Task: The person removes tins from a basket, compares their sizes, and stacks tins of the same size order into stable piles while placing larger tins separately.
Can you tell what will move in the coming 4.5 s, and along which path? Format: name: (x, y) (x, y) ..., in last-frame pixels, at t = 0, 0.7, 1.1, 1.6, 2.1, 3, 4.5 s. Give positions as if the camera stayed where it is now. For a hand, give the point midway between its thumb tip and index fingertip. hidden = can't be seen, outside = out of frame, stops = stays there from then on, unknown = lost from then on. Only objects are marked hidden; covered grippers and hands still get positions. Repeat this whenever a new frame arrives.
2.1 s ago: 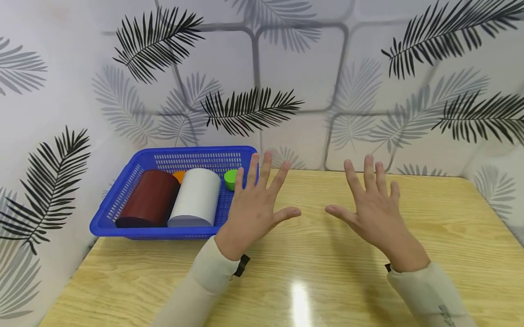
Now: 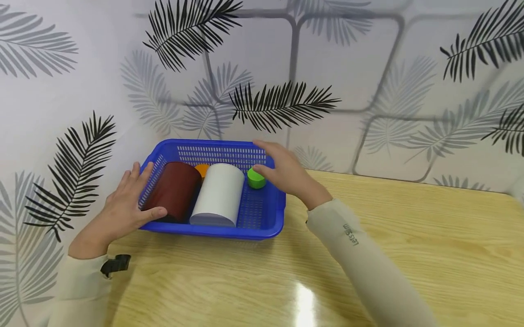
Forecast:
large white tin: (219, 195) (219, 195) (219, 195) (219, 195) (211, 198) (205, 196) (220, 187)
right hand: (256, 155) (254, 164) (255, 167) (250, 166) (232, 173) (230, 174) (234, 162)

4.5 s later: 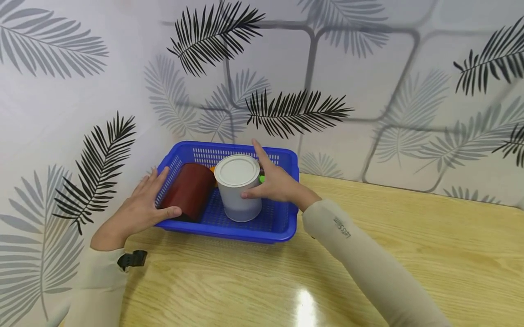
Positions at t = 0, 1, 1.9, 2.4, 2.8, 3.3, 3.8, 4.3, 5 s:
large white tin: (239, 188) (313, 144) (394, 181) (422, 190) (421, 193) (417, 192) (411, 190) (411, 189) (432, 192)
right hand: (249, 165) (325, 129) (396, 164) (421, 178) (420, 183) (419, 187) (411, 183) (412, 182) (437, 179)

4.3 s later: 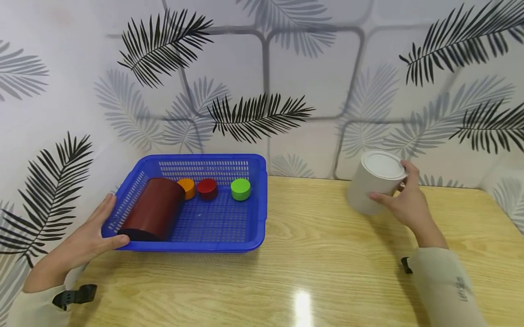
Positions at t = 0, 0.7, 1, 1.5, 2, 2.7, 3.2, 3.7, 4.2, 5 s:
large white tin: (376, 183) (395, 184) stops
large dark red tin: (153, 209) (153, 209) (153, 209) (153, 209) (153, 209) (153, 209) (150, 207) (148, 207) (151, 208) (167, 189)
right hand: (378, 175) (400, 170) (390, 154) (315, 127) (240, 121) (197, 161) (181, 183) (171, 185) (175, 187) (178, 159)

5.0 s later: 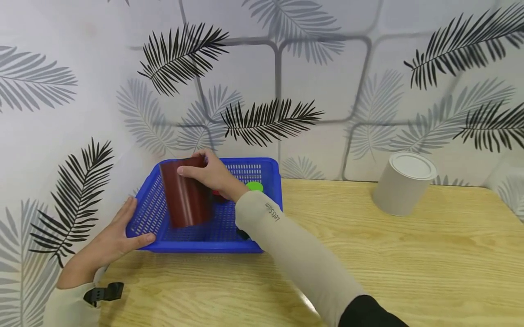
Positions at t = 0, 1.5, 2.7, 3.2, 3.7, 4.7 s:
large dark red tin: (187, 192) (286, 180) (399, 219) (420, 227) (427, 230) (429, 231)
right hand: (194, 163) (294, 158) (403, 200) (428, 213) (436, 220) (435, 195)

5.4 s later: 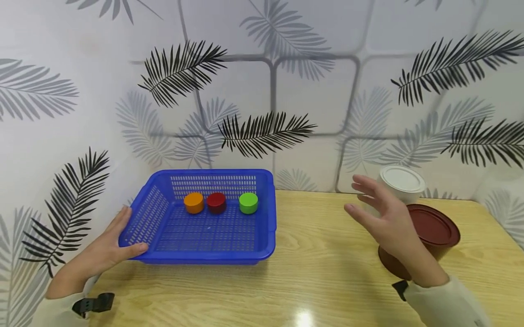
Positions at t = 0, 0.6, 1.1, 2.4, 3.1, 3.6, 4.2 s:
small green tin: (249, 203) (249, 203) (249, 203) (246, 204) (238, 214) (232, 203) (244, 173)
right hand: (345, 190) (295, 179) (265, 175) (243, 187) (244, 212) (235, 201) (244, 172)

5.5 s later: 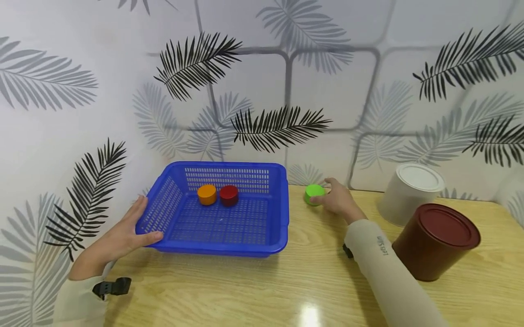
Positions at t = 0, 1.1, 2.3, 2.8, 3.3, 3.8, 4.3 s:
small red tin: (229, 195) (229, 195) (221, 199) (217, 186) (222, 169) (235, 158) (263, 148)
right hand: (314, 185) (239, 158) (225, 197) (222, 183) (226, 166) (238, 156) (264, 147)

